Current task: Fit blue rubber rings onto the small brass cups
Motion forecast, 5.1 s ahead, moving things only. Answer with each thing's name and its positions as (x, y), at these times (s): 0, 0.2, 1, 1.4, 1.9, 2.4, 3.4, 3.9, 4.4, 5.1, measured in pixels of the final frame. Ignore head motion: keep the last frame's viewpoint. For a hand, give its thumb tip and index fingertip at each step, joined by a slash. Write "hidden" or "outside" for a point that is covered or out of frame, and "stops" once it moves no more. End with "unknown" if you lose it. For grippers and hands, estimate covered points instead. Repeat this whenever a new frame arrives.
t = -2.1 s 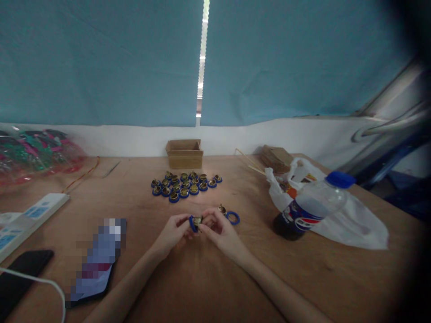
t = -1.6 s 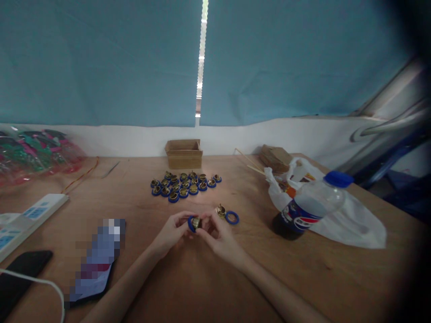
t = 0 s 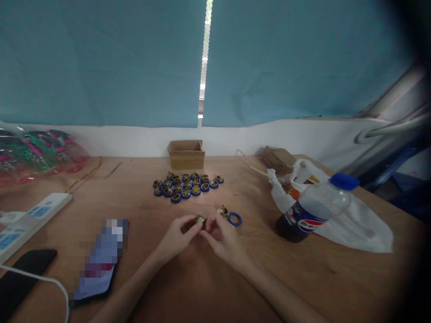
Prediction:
blue rubber ring: hidden hidden hidden hidden hidden hidden hidden (195, 215) (196, 212) (207, 206)
small brass cup: (201, 221) (202, 222) (204, 224) (204, 224) (204, 223) (204, 224) (200, 219) (203, 222) (203, 219) (215, 212)
left hand: (201, 223)/(206, 224) (202, 222)/(207, 223) (202, 225)/(208, 225) (202, 225)/(210, 222) (202, 224)/(209, 224) (201, 222)/(209, 222) (196, 222)/(201, 215) (201, 228)/(206, 218) (201, 222)/(204, 214) (210, 216)/(215, 210)
right hand: (202, 229)/(209, 231) (203, 229)/(209, 231) (207, 232)/(208, 231) (208, 232)/(212, 233) (208, 231)/(213, 234) (207, 232)/(213, 233) (219, 207)/(218, 207) (222, 205)/(221, 211) (227, 203)/(226, 209) (221, 207)/(221, 213)

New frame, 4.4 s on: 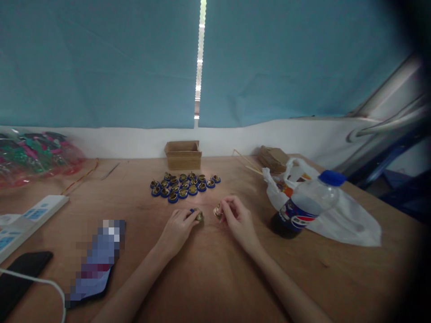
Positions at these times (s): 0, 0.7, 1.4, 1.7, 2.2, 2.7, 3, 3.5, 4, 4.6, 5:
blue rubber ring: (193, 211) (204, 205) (207, 226) (202, 222) (203, 222) (203, 222) (203, 222) (201, 220) (201, 217) (210, 225) (212, 224)
small brass cup: (199, 217) (212, 211) (209, 207) stops
left hand: (198, 221)/(200, 212) (207, 214)/(211, 208) (204, 228)/(212, 225) (200, 223)/(207, 220) (201, 223)/(208, 221) (201, 223)/(208, 220) (201, 224)/(208, 221) (198, 217)/(201, 216) (197, 216)/(199, 215) (201, 229)/(209, 220) (203, 230)/(206, 226)
right hand: (222, 201)/(222, 207) (217, 206)/(217, 211) (224, 201)/(222, 207) (221, 204)/(219, 208) (218, 203)/(216, 207) (215, 203)/(215, 209) (215, 202)/(212, 204) (220, 200)/(216, 202) (206, 217)/(206, 224) (213, 220)/(216, 227) (220, 210)/(225, 222)

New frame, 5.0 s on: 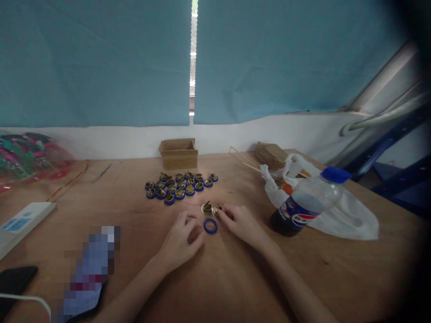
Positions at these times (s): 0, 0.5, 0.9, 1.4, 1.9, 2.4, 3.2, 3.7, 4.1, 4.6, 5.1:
blue rubber ring: (170, 200) (170, 200) (173, 204) (176, 208) (180, 210) (196, 218) (194, 214) (195, 219) (193, 216) (194, 217) (201, 214)
small brass cup: (170, 197) (170, 197) (172, 201) (175, 205) (178, 209) (196, 218) (194, 218) (196, 223) (194, 221) (195, 222) (198, 220)
left hand: (201, 233)/(205, 229) (205, 244)/(216, 231) (176, 210)/(182, 203) (176, 210)/(181, 205) (180, 213)/(184, 203) (198, 226)/(198, 206) (198, 222)/(197, 211) (200, 228)/(199, 216) (198, 224)/(196, 215) (199, 225)/(199, 214) (194, 226)/(197, 211)
right hand: (219, 211)/(224, 223) (219, 204)/(224, 216) (209, 219)/(216, 230) (208, 220)/(216, 231) (204, 223)/(209, 235) (196, 222)/(203, 221) (202, 218)/(201, 218) (204, 221)/(203, 219) (203, 221)/(202, 217) (203, 223)/(199, 217) (205, 221)/(201, 210)

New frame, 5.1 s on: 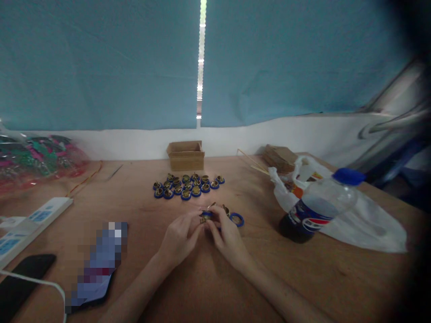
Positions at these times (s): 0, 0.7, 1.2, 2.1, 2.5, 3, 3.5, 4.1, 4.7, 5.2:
blue rubber ring: (206, 214) (206, 217) (206, 218) (207, 219) (206, 218) (206, 219) (204, 220) (204, 227) (205, 231) (204, 238)
left hand: (200, 226)/(203, 211) (203, 228)/(201, 217) (202, 227)/(201, 219) (202, 225)/(201, 220) (204, 223)/(200, 220) (204, 223)/(200, 222) (202, 222)/(200, 221) (203, 226)/(200, 227) (203, 225)/(201, 228) (206, 232)/(207, 228)
right hand: (210, 221)/(206, 211) (213, 222)/(207, 217) (210, 221)/(206, 218) (208, 221)/(209, 218) (208, 221)/(210, 215) (209, 220)/(211, 219) (208, 215)/(211, 221) (205, 227)/(208, 219) (211, 220)/(209, 215) (207, 220)/(210, 222)

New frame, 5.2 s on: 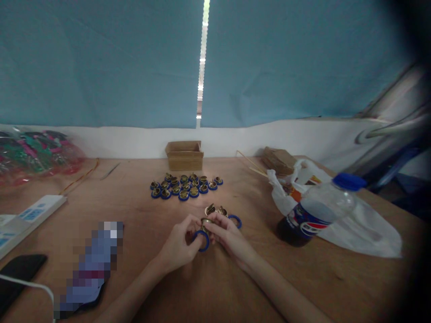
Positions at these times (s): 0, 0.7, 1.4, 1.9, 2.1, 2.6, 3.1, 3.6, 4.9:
blue rubber ring: (201, 240) (202, 239) hidden hidden hidden hidden hidden (201, 216) (185, 210)
small brass cup: (205, 223) (198, 222) (200, 219) (201, 221) (202, 223) (200, 224) (201, 225) (201, 230) (192, 222)
left hand: (203, 234)/(204, 230) (195, 215)/(205, 216) (200, 219)/(206, 212) (206, 227)/(209, 215) (207, 230)/(210, 216) (206, 232)/(208, 219) (206, 235)/(207, 221) (208, 240)/(210, 224) (196, 227)/(197, 213)
right hand: (204, 222)/(208, 224) (205, 231)/(195, 229) (208, 227)/(202, 224) (208, 233)/(205, 230) (210, 234)/(208, 232) (210, 225)/(208, 229) (206, 223)/(210, 231) (206, 228)/(210, 239) (215, 212)/(219, 227)

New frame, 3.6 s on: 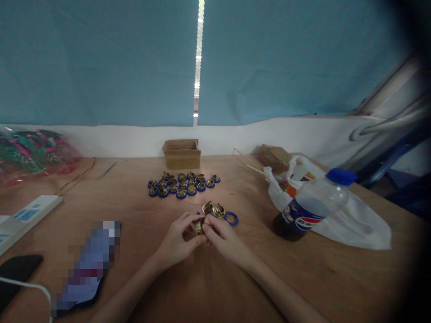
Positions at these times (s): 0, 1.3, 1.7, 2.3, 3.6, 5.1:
blue rubber ring: (198, 214) (183, 207) (184, 211) hidden (186, 210) hidden
small brass cup: (198, 227) (189, 219) (192, 222) (191, 218) (200, 213) (200, 213)
left hand: (205, 237)/(207, 221) (194, 224)/(194, 210) (198, 228)/(194, 221) (197, 224)/(193, 213) (188, 211)/(194, 204) (205, 232)/(215, 228)
right hand: (203, 224)/(207, 235) (211, 209)/(215, 223) (210, 209)/(214, 224) (208, 216)/(213, 229) (211, 211)/(214, 225) (213, 211)/(209, 217)

